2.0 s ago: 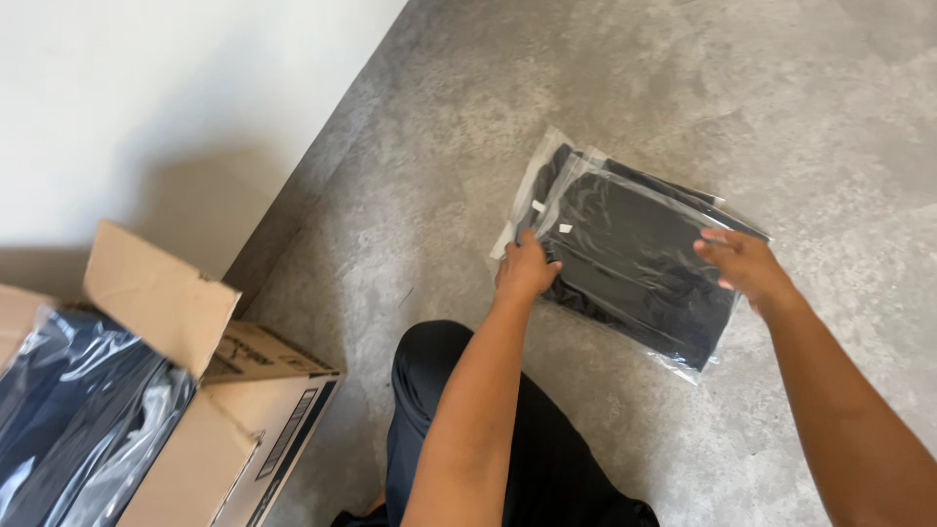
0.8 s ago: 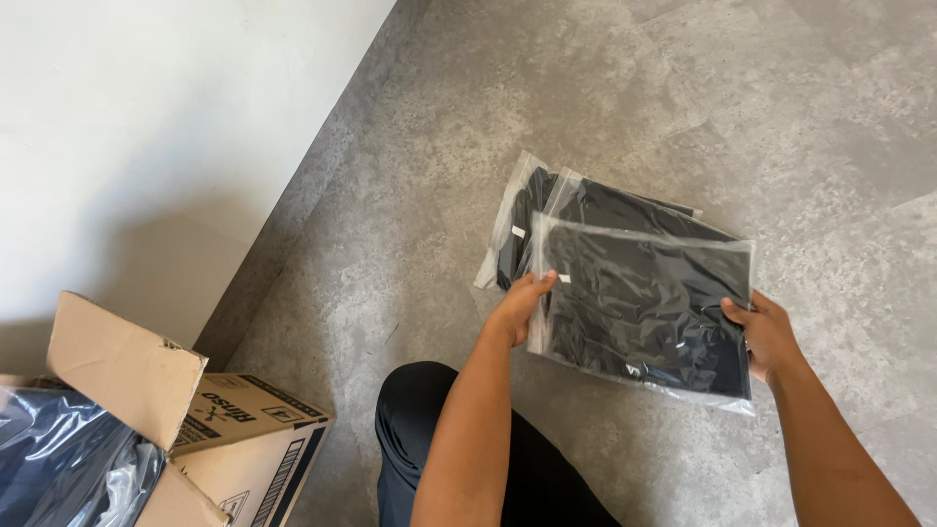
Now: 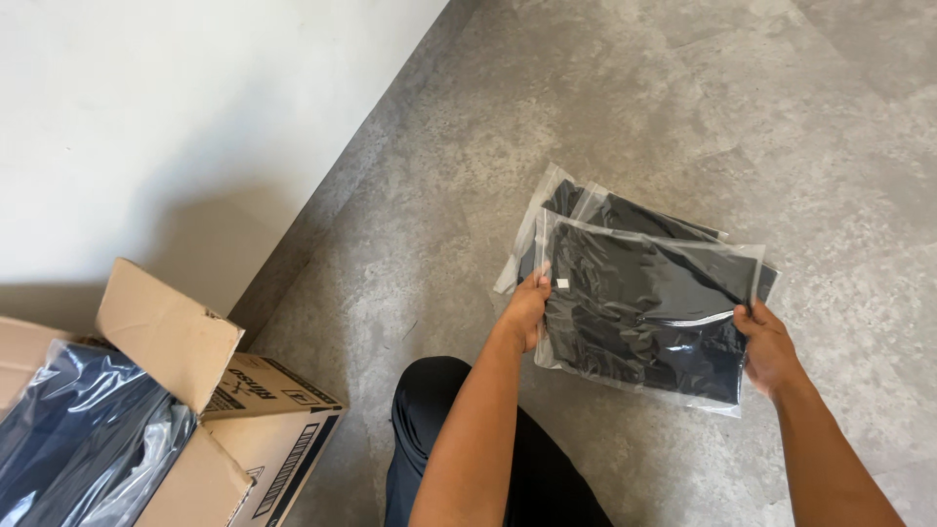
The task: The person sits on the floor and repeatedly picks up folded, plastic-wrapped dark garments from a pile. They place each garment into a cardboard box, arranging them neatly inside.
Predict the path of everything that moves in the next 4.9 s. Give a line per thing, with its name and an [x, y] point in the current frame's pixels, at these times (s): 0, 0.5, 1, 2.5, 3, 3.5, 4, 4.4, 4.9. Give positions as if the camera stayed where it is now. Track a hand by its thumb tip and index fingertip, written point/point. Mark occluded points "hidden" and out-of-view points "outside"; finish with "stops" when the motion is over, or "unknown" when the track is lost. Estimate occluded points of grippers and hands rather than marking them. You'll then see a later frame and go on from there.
black garment in clear plastic bag: [649, 310] [573, 274] [368, 277] outside outside outside [118, 464] stops
black garment in clear zip bag: [644, 221] [644, 221] [644, 221] [644, 221] [644, 221] [644, 221] [644, 221] [644, 221] [620, 306]
left hand: [544, 277]/[548, 265] [460, 247]/[469, 231] [173, 339]/[172, 293] outside outside outside outside [394, 327]/[385, 298] [544, 315]/[521, 295]
right hand: [735, 309]/[732, 290] [657, 261]/[650, 249] [459, 222]/[443, 199] outside [158, 508]/[59, 444] outside/[3, 488] [50, 509]/[17, 466] [433, 273]/[423, 257] [709, 336]/[737, 322]

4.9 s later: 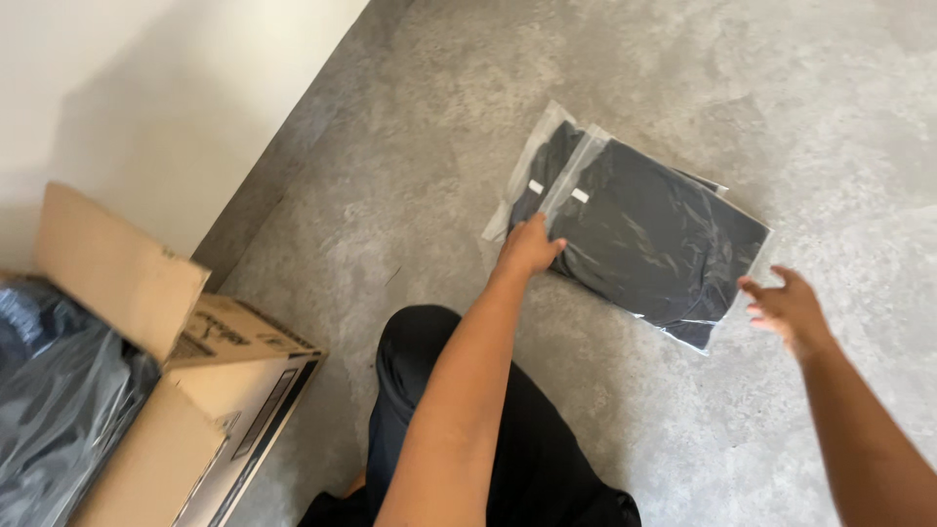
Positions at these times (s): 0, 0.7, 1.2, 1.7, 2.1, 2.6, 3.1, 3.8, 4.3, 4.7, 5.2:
black garment in clear zip bag: [651, 239] [637, 227] [661, 243] [668, 246] [650, 245] [644, 254] [643, 253] [639, 250] [641, 258] [639, 263] [633, 266]
left hand: [563, 241]/[541, 216] [516, 224]/[508, 219] [545, 248]/[540, 238] [541, 245]/[532, 234] [536, 240]/[527, 244] [552, 219]/[545, 226] [539, 224]/[547, 202] [546, 215]/[550, 199] [553, 219]/[556, 194] [551, 224]/[565, 197] [548, 225]/[562, 202]
right hand: [741, 281]/[774, 269] [696, 267]/[718, 260] [714, 275]/[742, 267] [748, 267]/[766, 252] [714, 268]/[724, 269] [712, 277]/[716, 265] [712, 280]/[712, 257] [713, 276]/[714, 255] [723, 284]/[730, 262] [617, 198]/[609, 173] [584, 176]/[587, 172]

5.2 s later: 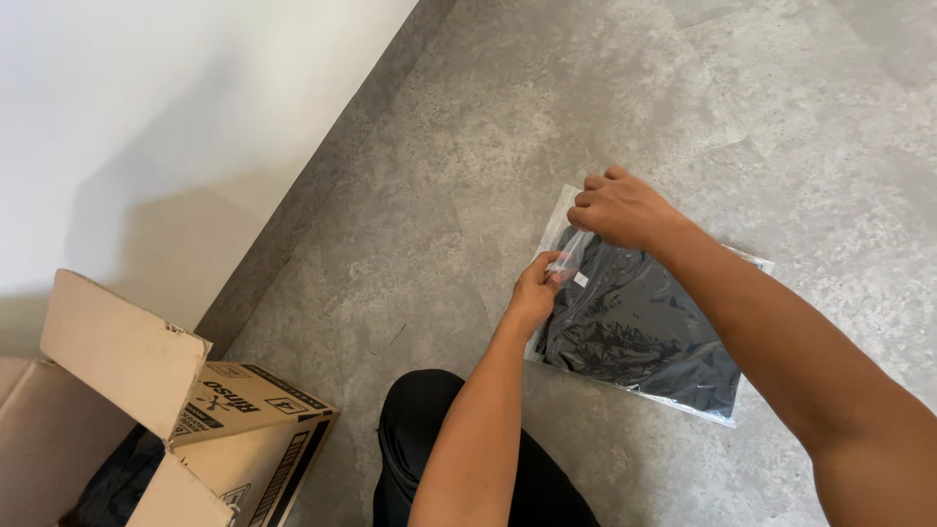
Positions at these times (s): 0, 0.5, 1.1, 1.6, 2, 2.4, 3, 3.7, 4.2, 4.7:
left hand: [555, 278]/[568, 255] [560, 279]/[567, 261] [563, 285]/[568, 266] [555, 279]/[569, 265] [569, 266]/[571, 276] [557, 278]/[550, 259] [561, 293]/[578, 263] [550, 284]/[547, 283] [541, 294]/[540, 293] [535, 297]/[536, 291]
right hand: [588, 229]/[591, 225] [663, 240]/[690, 201] [744, 321]/[752, 319] [730, 338]/[715, 317] [765, 333]/[737, 315] [738, 330]/[740, 307] [596, 237]/[579, 192] [602, 226]/[602, 219] [604, 216]/[604, 209] [618, 218]/[622, 182]

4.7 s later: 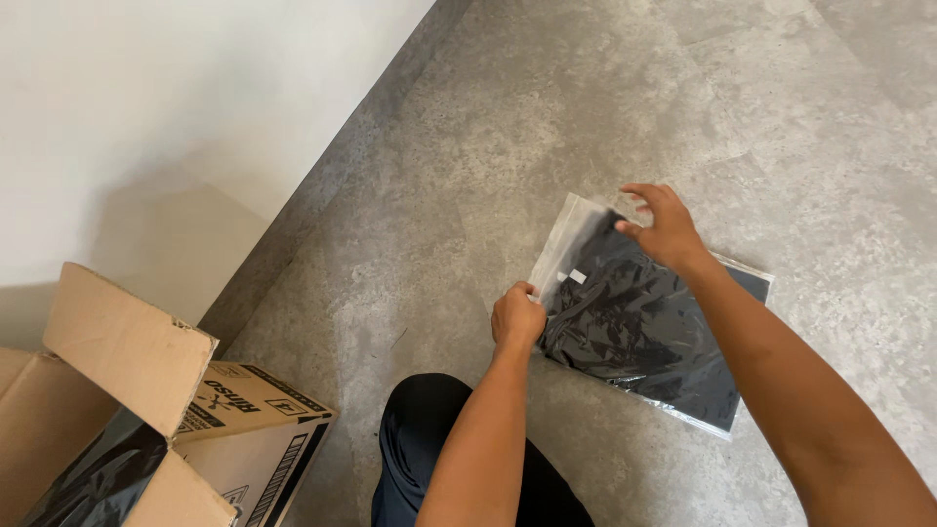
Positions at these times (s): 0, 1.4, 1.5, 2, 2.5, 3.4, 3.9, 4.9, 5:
black garment in clear zip bag: [647, 322] [549, 319] [458, 322] [251, 337] outside [77, 507] [133, 473] [108, 507] [94, 512]
left hand: [537, 303]/[538, 297] [422, 311]/[429, 279] [310, 355]/[310, 309] outside outside outside outside outside outside
right hand: [620, 227]/[625, 191] [646, 304]/[642, 250] [555, 293]/[544, 234] [406, 271]/[384, 181] [137, 338]/[49, 241] [126, 385]/[1, 371] [184, 413]/[173, 377] [173, 507]/[122, 470] [175, 504]/[116, 467]

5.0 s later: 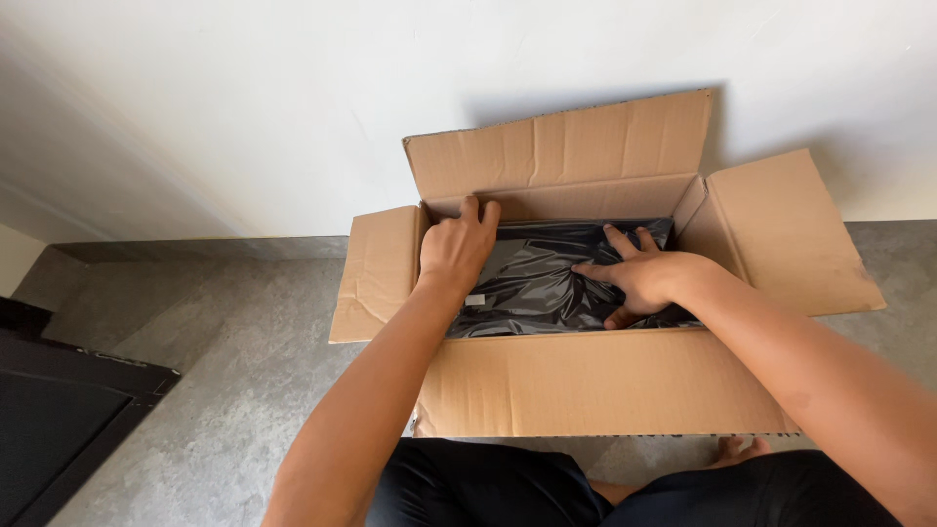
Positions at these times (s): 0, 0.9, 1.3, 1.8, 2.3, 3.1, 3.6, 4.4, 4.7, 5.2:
black garment in clear zip bag: [548, 278] [556, 284] [561, 283] [568, 276] stops
left hand: [474, 237]/[480, 210] [486, 346]/[505, 259] [515, 307]/[522, 289] [639, 290]/[647, 283] outside outside outside outside outside outside
right hand: [607, 335]/[585, 272] [604, 302]/[592, 276] [614, 299]/[596, 286] [764, 246]/[749, 228] outside outside outside outside outside outside

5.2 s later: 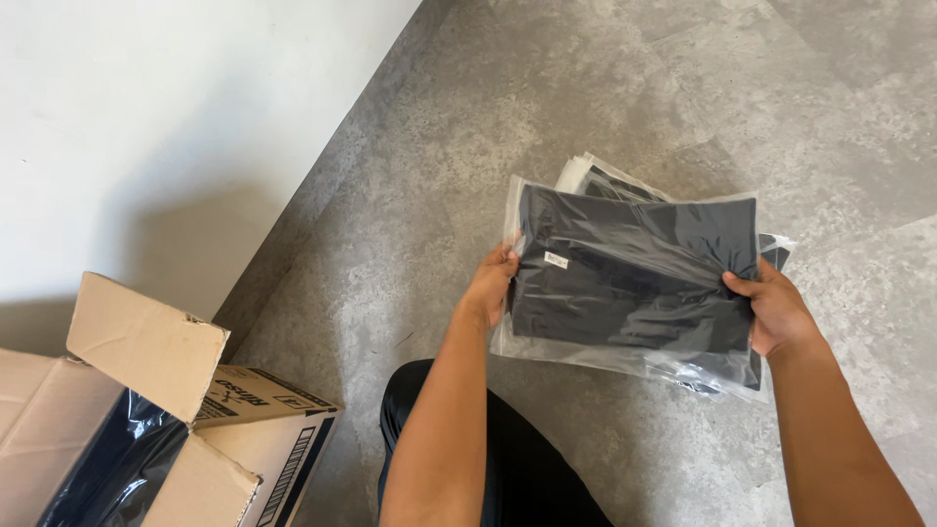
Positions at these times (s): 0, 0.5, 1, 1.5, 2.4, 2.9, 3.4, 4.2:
navy garment in clear plastic bag: [632, 278] [517, 225] [136, 358] outside outside outside outside outside
left hand: [514, 253]/[521, 235] [389, 213]/[379, 170] outside outside outside outside outside outside
right hand: [725, 275]/[719, 256] [632, 205]/[628, 182] [329, 217]/[305, 187] [47, 387]/[20, 371] [145, 513]/[130, 504] outside/[143, 519] [204, 492]/[143, 468] outside/[101, 502]

